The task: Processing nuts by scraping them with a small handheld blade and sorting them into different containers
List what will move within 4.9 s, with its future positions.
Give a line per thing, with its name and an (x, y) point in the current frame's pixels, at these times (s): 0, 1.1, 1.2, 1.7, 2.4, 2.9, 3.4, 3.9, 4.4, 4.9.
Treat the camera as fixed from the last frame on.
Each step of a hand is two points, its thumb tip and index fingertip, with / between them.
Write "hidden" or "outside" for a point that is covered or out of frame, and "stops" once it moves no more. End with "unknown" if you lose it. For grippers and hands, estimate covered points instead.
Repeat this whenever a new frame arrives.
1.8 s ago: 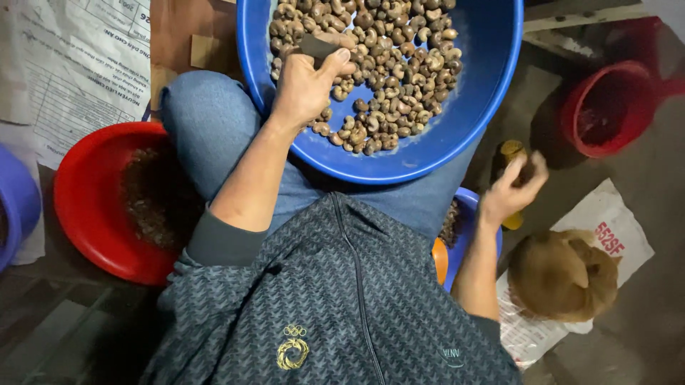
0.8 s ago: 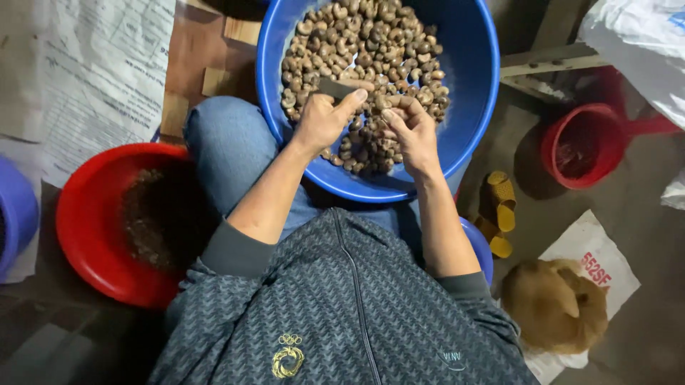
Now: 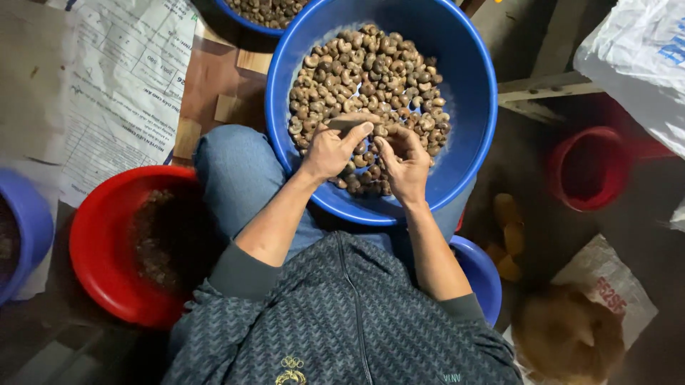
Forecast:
small dark blade: (346, 126) (342, 127) (341, 126) (344, 131) (344, 134) (344, 134) (345, 128) (328, 118) (338, 124) (338, 124)
left hand: (372, 127)/(377, 122) (376, 130)/(381, 124) (372, 127)/(377, 122) (376, 136)/(380, 131) (377, 140)/(381, 136) (380, 138)/(386, 131) (375, 127)/(380, 125) (352, 119)/(357, 111) (361, 126)/(367, 121) (357, 128)/(362, 123)
right hand: (379, 140)/(387, 129) (384, 141)/(387, 128) (382, 140)/(386, 128) (379, 142)/(384, 126) (390, 140)/(395, 118) (389, 144)/(390, 117) (383, 145)/(390, 121) (486, 212)/(487, 208) (480, 236)/(490, 231) (376, 172)/(370, 160)

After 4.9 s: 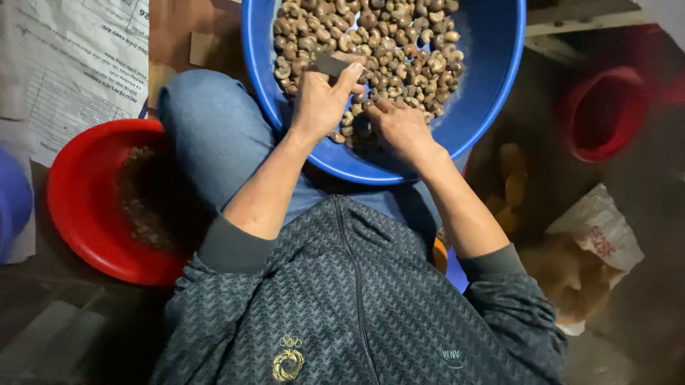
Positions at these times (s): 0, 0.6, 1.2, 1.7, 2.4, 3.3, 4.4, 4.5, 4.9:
small dark blade: (333, 66) (337, 67) (346, 77) (347, 79) (346, 81) (346, 77) (351, 82) stops
left hand: (356, 71)/(361, 65) (358, 72)/(365, 66) (375, 77)/(380, 71) (382, 81)/(388, 75) (382, 76)/(389, 69) (383, 84)/(392, 74) (387, 88)/(391, 83) (382, 84)/(392, 81) (390, 82)/(396, 81)
right hand: (378, 123)/(372, 109) (386, 126)/(389, 111) (388, 92)/(389, 78) (385, 94)/(393, 82) (382, 97)/(393, 72) (400, 93)/(399, 67) (383, 103)/(398, 79) stops

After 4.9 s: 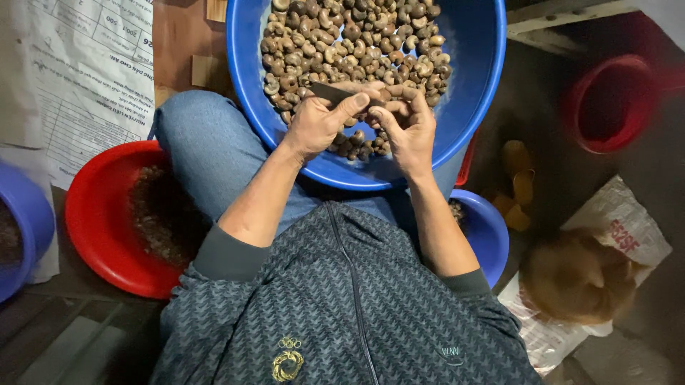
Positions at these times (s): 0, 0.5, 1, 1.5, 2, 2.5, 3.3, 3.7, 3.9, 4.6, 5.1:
small dark blade: (334, 94) (334, 90) (336, 91) (339, 97) (336, 95) (336, 94) (333, 94) (334, 98) (323, 87) (316, 81) (330, 80)
handful of cashew nuts: (382, 101) (381, 97) (382, 100) (382, 105) (384, 99) (383, 103) (386, 98) (387, 100) (407, 108) (451, 228) hidden
left hand: (374, 91)/(381, 90) (371, 87)/(378, 83) (370, 95)/(374, 91) (376, 99)/(383, 91) (373, 95)/(379, 89) (378, 98)/(384, 90) (376, 94)/(381, 86) (376, 96)/(377, 90) (352, 88)/(356, 77) (344, 81)/(350, 77) (361, 83)/(366, 72)
right hand: (374, 110)/(389, 90) (376, 107)/(396, 82) (382, 107)/(392, 88) (379, 109)/(387, 87) (380, 111)/(391, 84) (379, 113)/(392, 90) (390, 109)/(395, 83) (386, 112)/(393, 82) (405, 118)/(414, 88) (449, 222)/(447, 224) (510, 181)/(525, 175)

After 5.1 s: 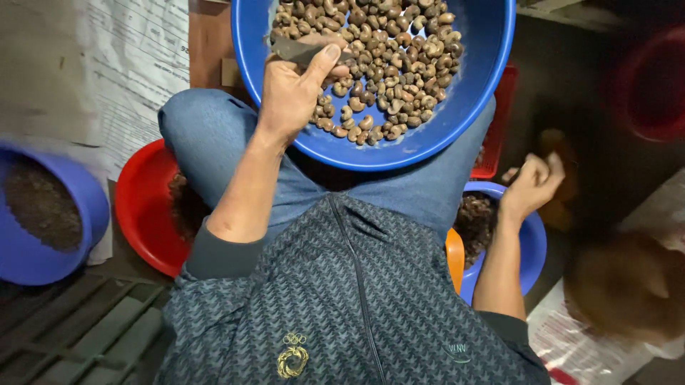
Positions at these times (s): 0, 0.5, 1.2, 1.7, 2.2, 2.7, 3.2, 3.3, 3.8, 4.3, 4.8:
small dark blade: (301, 52) (300, 43) (300, 49) (309, 64) (304, 65) (299, 69) stops
handful of cashew nuts: hidden hidden hidden (352, 89) (351, 82) (354, 72) (354, 67) (356, 64) (360, 59) stops
left hand: (333, 53)/(339, 41) (329, 48)/(335, 41) (320, 51)/(328, 44) (333, 62)/(344, 52) (333, 61)/(344, 49) (330, 63)/(338, 52) (332, 62)/(337, 47) (332, 62)/(341, 49) (327, 60)/(337, 47) (330, 56)/(337, 50) (334, 64)/(341, 58)
right hand: (534, 161)/(553, 155) (380, 118)/(367, 101) (349, 121)/(359, 101) (353, 84)/(354, 56) (353, 80)/(355, 53) (355, 83)/(357, 50) (351, 81)/(357, 48) (355, 78)/(360, 46) (365, 70)/(360, 44) (371, 73)/(367, 48) (365, 71)/(368, 45)

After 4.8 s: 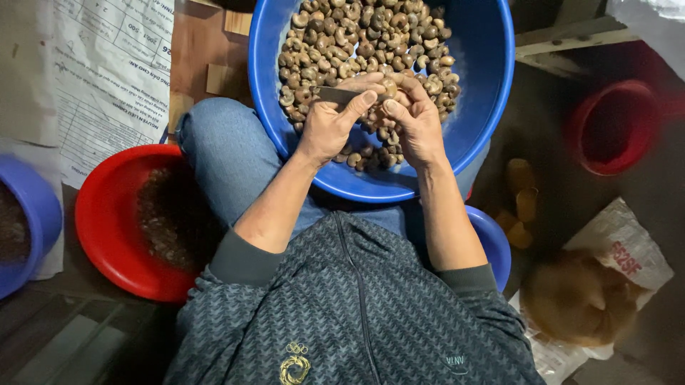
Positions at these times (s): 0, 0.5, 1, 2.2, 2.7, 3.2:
right hand: (389, 102)/(393, 78) (388, 102)/(392, 77) (384, 107)/(388, 81) (383, 105)/(387, 83) (376, 106)/(385, 81) (371, 105)/(382, 81)

